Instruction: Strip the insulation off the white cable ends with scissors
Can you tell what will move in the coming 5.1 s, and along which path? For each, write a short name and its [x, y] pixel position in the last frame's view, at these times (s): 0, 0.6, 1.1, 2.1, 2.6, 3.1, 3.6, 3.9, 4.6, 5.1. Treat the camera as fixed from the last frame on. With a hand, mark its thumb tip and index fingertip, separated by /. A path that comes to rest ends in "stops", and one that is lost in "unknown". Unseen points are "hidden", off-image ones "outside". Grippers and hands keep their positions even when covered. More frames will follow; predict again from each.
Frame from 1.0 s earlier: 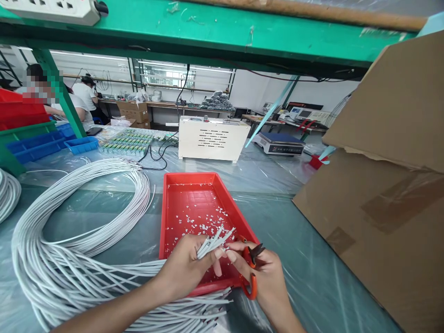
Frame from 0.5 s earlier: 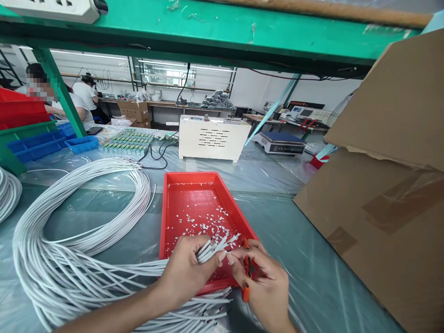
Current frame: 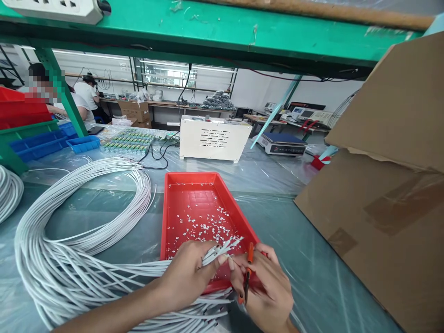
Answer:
orange-handled scissors: [248, 273] [249, 275] [249, 261] hidden hidden hidden hidden [249, 257] [251, 250] [255, 268]
bunch of white cables: [214, 254] [213, 253] [206, 237] [210, 248] [210, 247] [210, 245] stops
left hand: [227, 255]/[223, 271] [230, 256]/[223, 283] [224, 244]/[227, 266] [227, 269]/[230, 276] unknown
right hand: [236, 262]/[233, 271] [237, 266]/[234, 274] [241, 253]/[234, 246] unknown

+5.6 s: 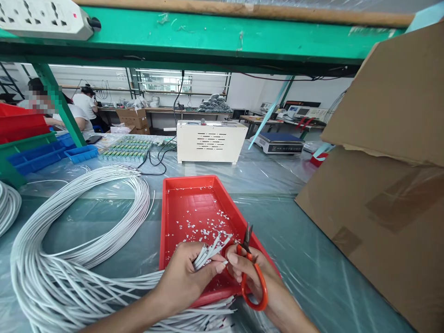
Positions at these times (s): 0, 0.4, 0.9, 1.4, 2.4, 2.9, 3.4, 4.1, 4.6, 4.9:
orange-handled scissors: [249, 264] [245, 262] [242, 261] [244, 272] [237, 269] [238, 268] [247, 262] [248, 269] [253, 260] [250, 276]
bunch of white cables: [208, 254] [210, 257] [210, 257] [208, 250] [206, 244] [206, 244] [205, 242] [206, 245] [205, 242] [208, 255]
left hand: [231, 261]/[244, 271] [229, 267]/[234, 274] [228, 264]/[228, 263] [223, 257]/[228, 256] [222, 256]/[221, 256] [223, 257]/[221, 253] [221, 255]/[219, 252] [225, 263]/[228, 267] [222, 256]/[227, 266] [226, 279]/[230, 290]
right hand: [228, 256]/[234, 268] [225, 257]/[229, 268] [224, 256]/[223, 261] [225, 259]/[227, 260] [230, 259]/[244, 277] [231, 257]/[241, 274] [234, 252]/[238, 260] [226, 262]/[227, 264] [234, 250]/[229, 254] [227, 274]/[229, 281]

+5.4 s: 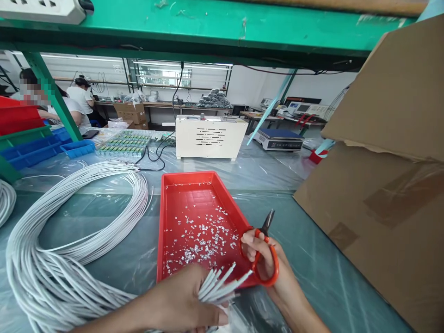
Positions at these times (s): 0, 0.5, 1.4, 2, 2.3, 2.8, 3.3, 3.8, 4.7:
orange-handled scissors: [262, 245] [255, 253] [237, 286] [248, 258] [252, 256] [250, 256] [250, 257] [249, 257] [248, 260]
bunch of white cables: [216, 289] [206, 247] [196, 223] [197, 236] [208, 243] [205, 231] [205, 235] [208, 236] [210, 241]
left hand: [233, 323]/[231, 308] [220, 262]/[214, 277] [207, 231]/[200, 244] [221, 244]/[226, 247] [225, 256]/[230, 263] [230, 233]/[233, 240] [230, 237]/[234, 243] [234, 242]/[244, 247] [233, 243]/[232, 255]
right hand: [243, 237]/[251, 253] [235, 242]/[240, 256] [225, 289]/[216, 297] [225, 250]/[223, 244] [226, 252]/[229, 250] [230, 244]/[236, 247] [233, 244]/[258, 261] [233, 248]/[257, 263] [235, 250]/[256, 266]

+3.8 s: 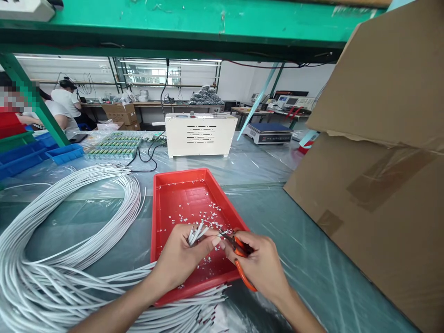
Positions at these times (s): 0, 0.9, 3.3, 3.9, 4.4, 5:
orange-handled scissors: [239, 253] [239, 255] [251, 263] [250, 256] [246, 247] [265, 318]
bunch of white cables: [196, 235] [199, 240] [204, 258] [197, 243] [190, 232] [156, 219]
left hand: [222, 239]/[232, 243] [222, 240]/[221, 252] [215, 261]/[227, 269] [215, 243]/[220, 248] [221, 245]/[221, 259] [190, 231]/[193, 220]
right hand: [223, 245]/[247, 258] [226, 246]/[246, 260] [230, 266]/[238, 275] [229, 247]/[230, 258] [226, 242]/[223, 233] outside

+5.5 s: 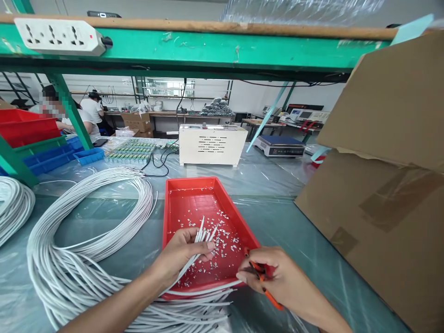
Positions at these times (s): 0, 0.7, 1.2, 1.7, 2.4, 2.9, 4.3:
orange-handled scissors: [261, 277] [246, 295] [255, 263] [256, 260] [245, 264] [246, 265] [252, 268]
bunch of white cables: [202, 239] [205, 240] [205, 242] [207, 246] [203, 244] [207, 247] [207, 248]
single white cable: [208, 290] [206, 294] [216, 277] [221, 276] [215, 270] [218, 272] [222, 262]
left hand: [218, 245]/[212, 246] [226, 245]/[220, 253] [226, 248]/[227, 263] [229, 252]/[229, 253] [222, 241]/[228, 251] [225, 246]/[231, 260] [225, 247]/[228, 260]
right hand: [241, 276]/[252, 290] [240, 297]/[256, 302] [228, 255]/[226, 254] [230, 253]/[236, 261] [233, 256]/[255, 269] [232, 256]/[255, 270] [234, 256]/[248, 267]

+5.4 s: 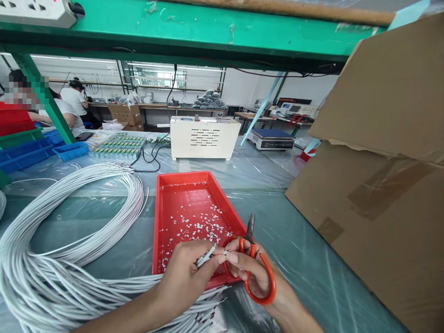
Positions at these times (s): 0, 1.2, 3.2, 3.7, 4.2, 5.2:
orange-handled scissors: [254, 257] [257, 265] hidden hidden [200, 299] [219, 289]
bunch of white cables: [206, 256] [202, 255] [151, 258] [152, 258] [153, 256] [163, 272]
left hand: [224, 255]/[232, 264] [219, 256]/[227, 261] [184, 249]/[172, 264] [186, 250]/[172, 263] [182, 244]/[174, 265] [195, 267]/[194, 280]

